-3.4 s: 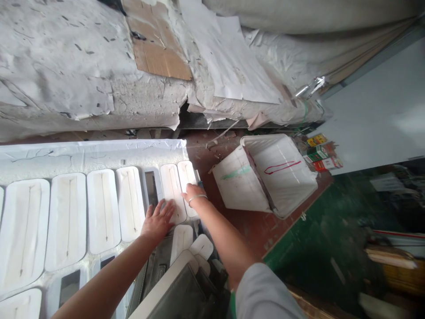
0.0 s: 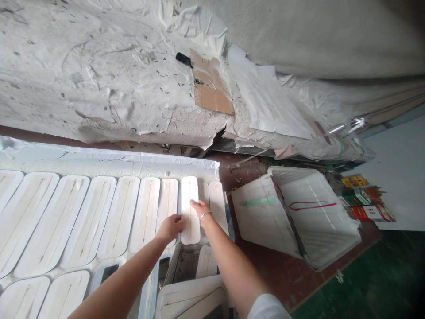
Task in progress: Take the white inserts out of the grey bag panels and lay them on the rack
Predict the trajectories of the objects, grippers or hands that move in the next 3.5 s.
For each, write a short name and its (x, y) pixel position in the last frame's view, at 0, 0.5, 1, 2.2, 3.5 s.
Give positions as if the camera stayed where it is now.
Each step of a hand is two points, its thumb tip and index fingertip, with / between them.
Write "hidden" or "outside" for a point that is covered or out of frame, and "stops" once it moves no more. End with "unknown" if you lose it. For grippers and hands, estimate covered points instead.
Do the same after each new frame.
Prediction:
pile of grey bag panels: (194, 291) (194, 291) (194, 291) (200, 297) outside
left hand: (183, 219)/(183, 224) (183, 220)/(181, 226) (182, 220)/(179, 225) (178, 285)/(166, 262) outside
right hand: (189, 199)/(189, 204) (193, 206)/(195, 213) (192, 208)/(194, 214) (188, 218)/(188, 195) outside

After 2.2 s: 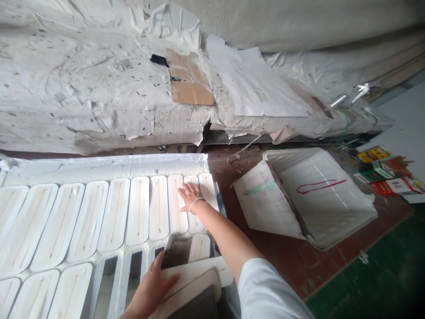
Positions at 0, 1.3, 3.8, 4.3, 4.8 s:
grey bag panel with white insert: hidden outside (98, 315) (96, 316) (101, 309)
pile of grey bag panels: (193, 279) outside stops
left hand: (172, 270)/(163, 252) outside outside outside outside/(100, 317)
right hand: (180, 210)/(178, 189) outside/(189, 290) unknown

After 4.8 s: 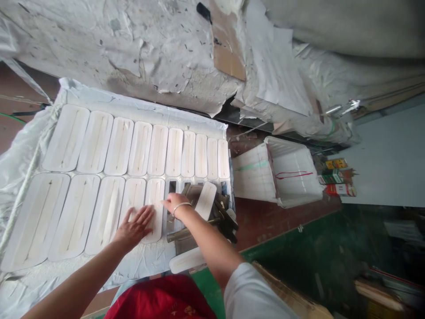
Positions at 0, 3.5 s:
left hand: (148, 227)/(154, 213) (167, 211)/(167, 215)
right hand: (168, 203)/(173, 205) (184, 196)/(183, 194)

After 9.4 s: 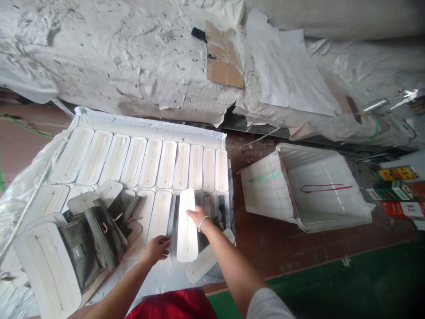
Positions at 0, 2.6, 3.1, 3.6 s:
grey bag panel with white insert: (187, 225) (176, 222) stops
grey bag panel with white insert: hidden (213, 265) (211, 226) (196, 224)
left hand: (174, 240)/(169, 241) (194, 253)/(195, 252) (178, 229)/(179, 231) (188, 233)/(187, 236)
right hand: (186, 211)/(187, 213) (217, 253)/(216, 253) (207, 227)/(206, 224) (193, 216)/(197, 218)

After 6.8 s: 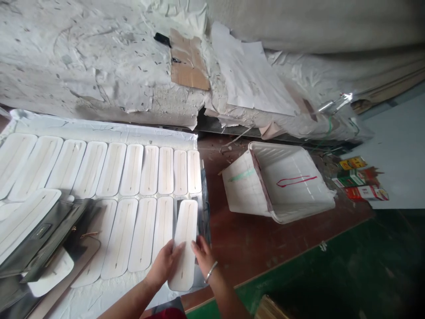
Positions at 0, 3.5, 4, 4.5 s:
grey bag panel with white insert: (184, 245) (187, 221) stops
grey bag panel with white insert: hidden (212, 223) (203, 223) (202, 234)
left hand: (183, 243)/(181, 248) (181, 240)/(182, 233) (188, 229)/(187, 224) (198, 222)/(198, 223)
right hand: (194, 242)/(192, 245) (210, 231)/(210, 236) (207, 231)/(209, 238) (201, 240)/(203, 244)

